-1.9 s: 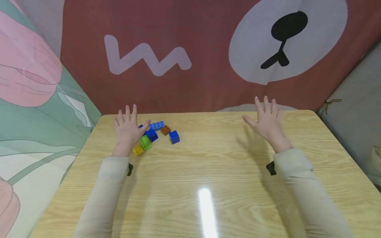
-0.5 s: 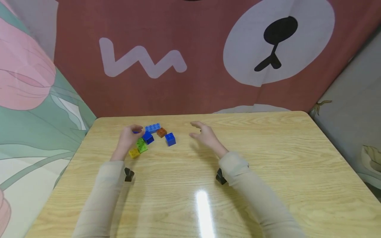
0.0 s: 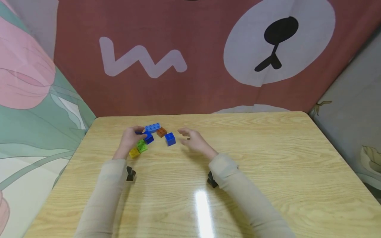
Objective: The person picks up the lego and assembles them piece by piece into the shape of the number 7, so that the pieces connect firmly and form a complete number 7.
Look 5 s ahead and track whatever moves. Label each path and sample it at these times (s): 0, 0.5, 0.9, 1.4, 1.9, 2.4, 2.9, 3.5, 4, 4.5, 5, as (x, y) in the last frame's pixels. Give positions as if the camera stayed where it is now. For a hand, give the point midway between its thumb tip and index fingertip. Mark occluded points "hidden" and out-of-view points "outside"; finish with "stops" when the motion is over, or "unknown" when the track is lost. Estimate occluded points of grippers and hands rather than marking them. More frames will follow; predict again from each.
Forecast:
dark blue square brick: (170, 139) (170, 139) (170, 140) (170, 142) (171, 146) (180, 149) (194, 147) (200, 145) stops
dark blue square brick: (149, 138) (149, 138) (149, 138) (150, 138) (151, 138) (155, 135) (166, 132) (182, 133) (195, 134) (201, 135) (201, 136)
left hand: (146, 132) (147, 133) (148, 134) (150, 135) (151, 135) (155, 133) (167, 130) (183, 132) (196, 133) (201, 133) (202, 134)
right hand: (180, 135) (175, 138) (170, 140) (170, 142) (172, 144) (182, 149) (196, 147) (202, 142) (200, 132) (203, 134) (203, 135)

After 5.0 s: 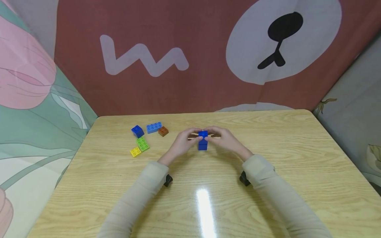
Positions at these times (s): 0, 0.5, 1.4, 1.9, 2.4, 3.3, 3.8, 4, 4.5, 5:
left hand: (204, 134) (204, 136) (205, 134) (205, 135) (187, 123) (135, 123) (133, 127) (134, 129) (136, 131) (139, 124)

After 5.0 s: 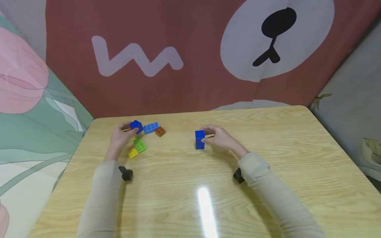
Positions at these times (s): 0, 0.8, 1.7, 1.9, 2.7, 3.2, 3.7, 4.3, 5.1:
dark blue square brick: (136, 127) (167, 120) (198, 127) stops
left hand: (135, 125) (166, 119) (198, 126) (198, 125) (201, 126) (201, 127) (201, 126) (200, 126) (159, 128)
right hand: (202, 135) (202, 134) (201, 124) (202, 126) (203, 127) stops

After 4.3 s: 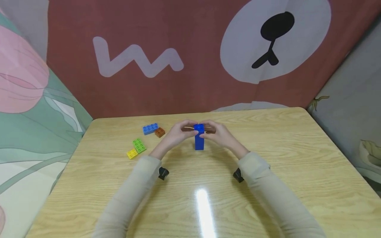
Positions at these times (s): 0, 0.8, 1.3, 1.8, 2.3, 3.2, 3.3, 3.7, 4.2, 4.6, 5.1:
lime green rectangular brick: (139, 145) (139, 145) (139, 145) (139, 145) (139, 145) (143, 142) (144, 139) (154, 132) (169, 128) (183, 126) (191, 123)
left hand: (200, 127) (159, 128) (142, 134) (137, 139) (139, 141) (143, 136) (145, 133) (155, 127) (170, 124) (185, 123) (192, 123)

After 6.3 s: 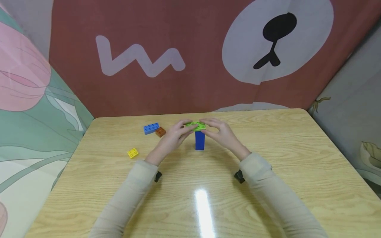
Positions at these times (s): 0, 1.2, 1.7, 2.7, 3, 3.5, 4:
left hand: (196, 130) (195, 131) (195, 132) (172, 124) (154, 128) (138, 137) (135, 142)

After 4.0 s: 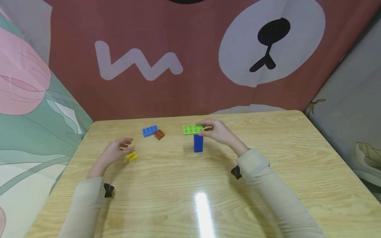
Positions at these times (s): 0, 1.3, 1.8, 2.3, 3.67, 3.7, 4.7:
yellow square brick: (132, 156) (137, 148) (162, 135) (178, 131) (182, 130) stops
left hand: (134, 144) (141, 148) (166, 136) (181, 132) (186, 131) (186, 131) (150, 121)
right hand: (199, 129) (198, 129) (199, 128) (199, 128) (187, 130) stops

